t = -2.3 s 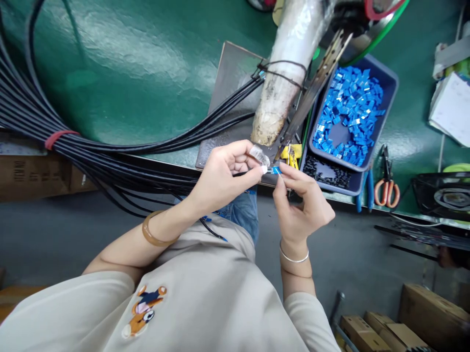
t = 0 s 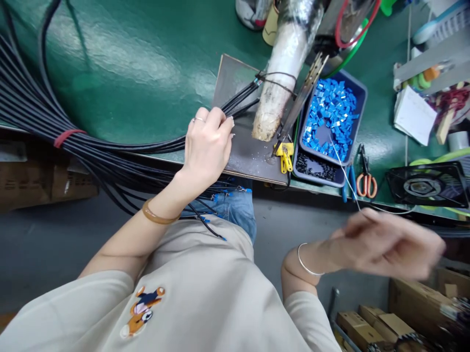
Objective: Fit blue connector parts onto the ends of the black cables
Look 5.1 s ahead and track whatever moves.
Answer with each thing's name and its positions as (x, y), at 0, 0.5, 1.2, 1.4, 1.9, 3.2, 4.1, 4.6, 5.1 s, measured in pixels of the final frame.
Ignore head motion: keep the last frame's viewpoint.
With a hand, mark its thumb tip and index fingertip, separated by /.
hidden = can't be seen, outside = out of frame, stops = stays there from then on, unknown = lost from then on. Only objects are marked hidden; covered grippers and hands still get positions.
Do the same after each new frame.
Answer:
black cable: (229, 113) (232, 129) (241, 173) (242, 174) (245, 176) (235, 207) (239, 180) (245, 179) (244, 183)
thin solder wire: (347, 179) (328, 154) (321, 155) (294, 180) (275, 176) (314, 134) (286, 173) (271, 176) (269, 174)
small black sleeve: hidden hidden (344, 166) (302, 179) (269, 176) hidden hidden hidden hidden
small black sleeve: hidden hidden hidden hidden hidden hidden (290, 177) (267, 180) (266, 176)
left hand: (236, 134)/(239, 130) (230, 135)/(234, 132) (264, 177)/(262, 180) (264, 176)/(259, 178) (269, 182)/(253, 195) (253, 212)/(243, 221) (263, 178)/(263, 188) (263, 184)/(257, 171) (263, 182)/(258, 181)
right hand: (360, 221)/(329, 213) (324, 171)/(325, 173) (358, 161)/(357, 168) (308, 174)/(310, 171) (270, 177)/(266, 172) (317, 166)/(316, 168) (293, 178)/(291, 175) (269, 183)/(263, 177) (268, 178)/(269, 177)

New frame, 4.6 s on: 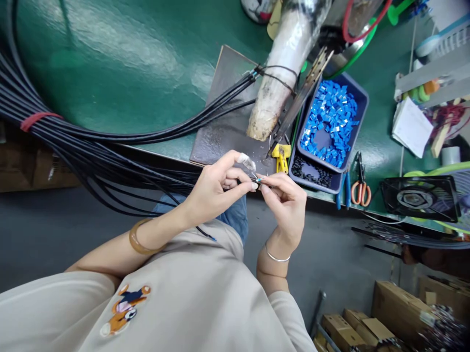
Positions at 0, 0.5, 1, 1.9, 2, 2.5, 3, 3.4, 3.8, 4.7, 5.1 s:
black cable: (236, 180) (235, 184) (237, 185) (233, 180) (232, 180) (246, 190) (236, 175) (237, 176) (237, 175) (234, 185) (233, 187)
left hand: (256, 187)/(250, 172) (255, 184)/(250, 182) (255, 186)/(254, 186) (255, 183)/(252, 188) (254, 182)/(252, 187) (260, 185)/(264, 186) (260, 180)/(252, 182) (261, 179)/(255, 181) (260, 177)/(253, 180) (256, 190)/(245, 180) (255, 192)/(250, 188)
right hand: (262, 186)/(256, 178) (261, 180)/(262, 179) (262, 181)/(262, 180) (269, 185)/(270, 184) (264, 185)/(263, 185) (266, 184)/(269, 191) (266, 187)/(262, 172) (272, 179)/(273, 173) (263, 176)/(262, 172) (262, 181)/(258, 179) (265, 185)/(269, 181)

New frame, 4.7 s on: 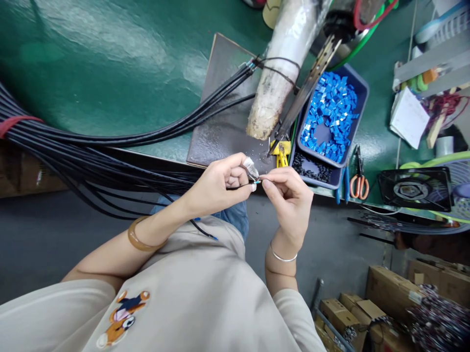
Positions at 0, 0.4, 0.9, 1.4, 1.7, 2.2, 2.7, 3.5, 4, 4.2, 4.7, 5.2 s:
black cable: (235, 186) (234, 188) (231, 186) (210, 224) (205, 184) (225, 179) (231, 173) (224, 175) (231, 171) (236, 171) (239, 174) (239, 174)
blue connector: hidden hidden hidden hidden hidden hidden hidden hidden (339, 150) (298, 178) (271, 169) (266, 168)
thin solder wire: (263, 178) (268, 182) (286, 187) (341, 125) (327, 124) (324, 126) (319, 122) (316, 123) (325, 125) (294, 174) (265, 179) (263, 176)
small black sleeve: hidden (265, 184) (262, 183) (231, 244) (235, 179) hidden hidden hidden hidden hidden hidden hidden
left hand: (257, 190)/(246, 180) (256, 193)/(251, 188) (254, 191)/(250, 180) (230, 240)/(213, 243) (224, 179)/(237, 166) (247, 173)/(252, 169) (260, 177)/(251, 180) (253, 177)/(248, 177) (258, 173)/(250, 174) (262, 176)/(253, 175) (259, 182)/(254, 181) (262, 179)/(256, 180)
right hand: (263, 181)/(260, 179) (267, 185)/(270, 180) (290, 191)/(294, 180) (347, 153)/(346, 154) (334, 137)/(339, 139) (330, 138)/(334, 140) (324, 133)/(327, 135) (320, 134)/(325, 135) (337, 145)/(342, 146) (300, 179)/(309, 182) (266, 184)/(265, 181) (264, 181)/(263, 178)

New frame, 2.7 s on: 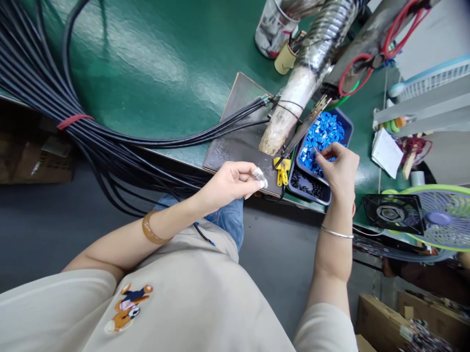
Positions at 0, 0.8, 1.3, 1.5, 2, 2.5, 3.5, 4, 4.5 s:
black cable: (242, 180) (238, 180) (242, 178) (247, 178) (249, 181) (248, 181) (247, 179) (252, 172) (253, 167)
blue connector: hidden hidden (330, 171) (297, 190) (275, 180) (271, 179) (281, 179) (272, 175) (274, 171)
thin solder wire: (314, 147) (311, 148) (319, 149) (294, 186) (269, 188) (268, 185) (284, 186) (273, 182) (275, 179)
left hand: (267, 185)/(259, 187) (262, 184)/(257, 184) (265, 182)/(258, 182) (268, 185)/(261, 183) (264, 190)/(261, 189) (267, 188)/(262, 188) (268, 186)/(260, 188) (272, 179)/(262, 182) (273, 174)/(266, 177)
right hand: (318, 156)/(320, 158) (314, 157)/(319, 158) (328, 167)/(332, 168) (299, 190)/(306, 193) (270, 192)/(271, 189) (268, 190)/(268, 186) (286, 190)/(285, 189) (272, 189)/(274, 193) (274, 184)/(275, 188)

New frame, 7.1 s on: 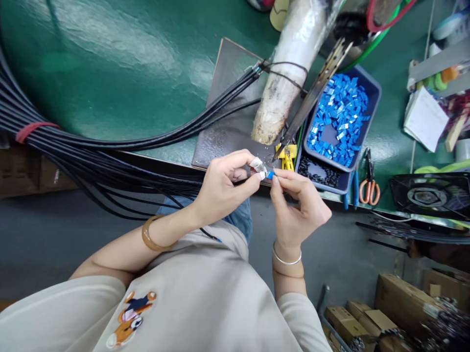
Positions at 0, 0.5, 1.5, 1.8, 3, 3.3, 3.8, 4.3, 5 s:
black cable: (241, 179) (243, 172) (245, 166) (244, 166) (246, 161) (247, 159) (247, 157) (246, 158) (202, 203)
blue connector: (270, 175) (270, 175) (277, 165) (276, 167) (276, 164) (278, 163) (276, 163) (275, 164) (275, 176)
thin solder wire: (275, 176) (274, 176) (275, 170) (276, 171) (276, 171) (278, 171) (274, 169) (274, 170) (315, 196)
left hand: (263, 177)/(260, 178) (267, 179)/(260, 178) (270, 170)/(266, 167) (270, 172)/(264, 168) (268, 170)/(262, 171) (269, 168)/(265, 169) (270, 168)/(265, 167) (269, 169)/(265, 167) (233, 233)/(239, 254)
right hand: (274, 181)/(273, 182) (276, 180)/(274, 183) (279, 176)/(278, 179) (278, 178)/(278, 182) (279, 178)/(279, 181) (279, 178)/(279, 181) (279, 175)/(277, 177) (277, 176)/(276, 180) (320, 217)/(323, 219)

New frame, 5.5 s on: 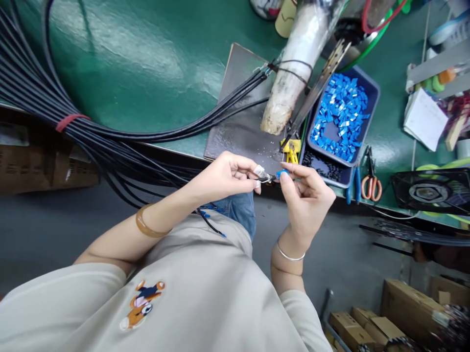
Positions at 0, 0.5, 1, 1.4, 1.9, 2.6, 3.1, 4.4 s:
black cable: (244, 176) (247, 170) (250, 170) (249, 170) (250, 164) (247, 166) (251, 163) (251, 170)
blue connector: (282, 174) (283, 169) (283, 168) (282, 165) (282, 159) (279, 158) (279, 162) (278, 168)
thin solder wire: (283, 172) (278, 176) (280, 166) (294, 169) (290, 166) (271, 174) (283, 170) (280, 171)
left hand: (262, 189)/(263, 187) (269, 175)/(265, 181) (276, 175)/(274, 176) (273, 172)/(274, 173) (274, 165)/(273, 168) (271, 167)/(270, 172) (273, 163)/(270, 169) (275, 172)/(268, 176)
right hand: (282, 174)/(283, 163) (277, 178)/(280, 173) (276, 175)/(274, 176) (295, 174)/(296, 168) (293, 173)/(295, 171) (273, 181)/(274, 181) (281, 176)/(284, 179) (280, 175)/(282, 177)

